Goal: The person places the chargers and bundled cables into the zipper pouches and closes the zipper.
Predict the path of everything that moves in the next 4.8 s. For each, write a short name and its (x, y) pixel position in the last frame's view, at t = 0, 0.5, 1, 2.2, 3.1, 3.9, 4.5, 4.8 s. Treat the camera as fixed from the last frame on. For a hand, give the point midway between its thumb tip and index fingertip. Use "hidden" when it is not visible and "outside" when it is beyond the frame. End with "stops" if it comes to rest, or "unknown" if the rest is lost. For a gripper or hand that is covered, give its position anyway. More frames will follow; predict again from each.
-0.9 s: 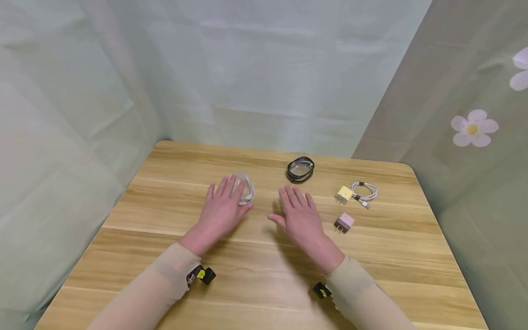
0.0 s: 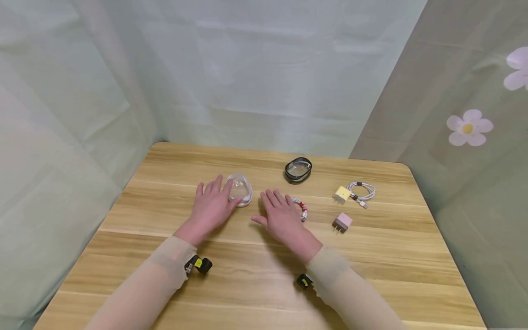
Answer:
clear zipper pouch with white trim: (239, 190) (239, 190) (247, 193) (259, 196) stops
left hand: (226, 189) (230, 191) (239, 192) (254, 196) (251, 200) (249, 196) (245, 196) (240, 196)
right hand: (248, 205) (244, 206) (247, 212) (255, 220) stops

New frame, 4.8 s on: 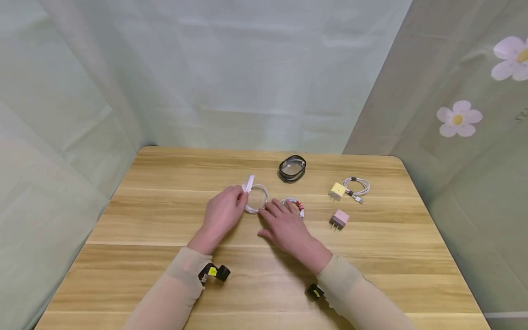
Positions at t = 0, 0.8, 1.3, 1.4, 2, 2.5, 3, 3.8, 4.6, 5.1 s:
left hand: (235, 198) (224, 197) (222, 195) (222, 195) (221, 193) (232, 195) (234, 197) stops
right hand: (249, 222) (254, 220) (254, 220) (255, 220) (255, 220) (255, 219) (261, 214) (284, 206) stops

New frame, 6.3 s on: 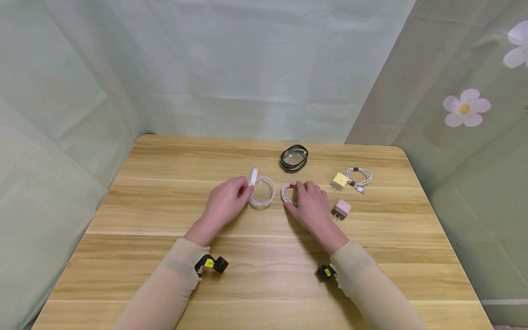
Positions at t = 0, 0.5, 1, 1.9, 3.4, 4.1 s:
coiled white cable with red tie: (292, 194) (291, 194) (292, 193) (274, 181) (266, 190) (264, 194)
right hand: (282, 194) (281, 193) (283, 192) (264, 178) (253, 190) (254, 192)

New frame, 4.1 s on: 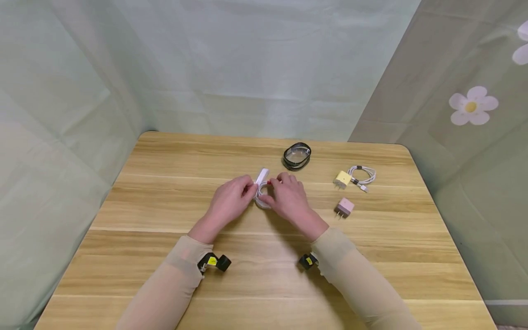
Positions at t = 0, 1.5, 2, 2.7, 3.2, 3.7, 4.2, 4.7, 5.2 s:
clear zipper pouch with white trim: (264, 192) (263, 193) (268, 191) (269, 191) (271, 187) (270, 189) (272, 185) (271, 185) (270, 188)
coiled white cable with red tie: (266, 192) (265, 195) (269, 191) (270, 191) (273, 187) (272, 189) (277, 186) (275, 185) (272, 188)
right hand: (257, 190) (256, 194) (267, 198) (271, 192) (266, 198) stops

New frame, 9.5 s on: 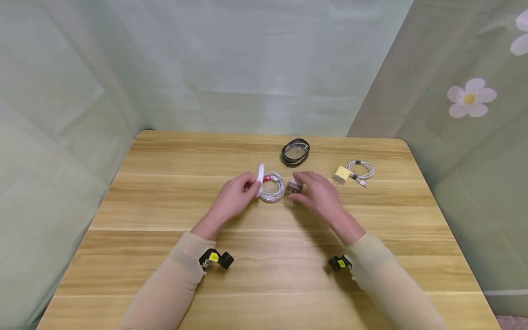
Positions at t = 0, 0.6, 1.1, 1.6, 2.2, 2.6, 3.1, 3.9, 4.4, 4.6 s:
pink and gray charger: (295, 185) (273, 184) stops
right hand: (283, 185) (263, 184) (258, 185) (257, 188) (263, 187) (262, 189) (263, 187) (267, 186) (273, 186) (273, 187)

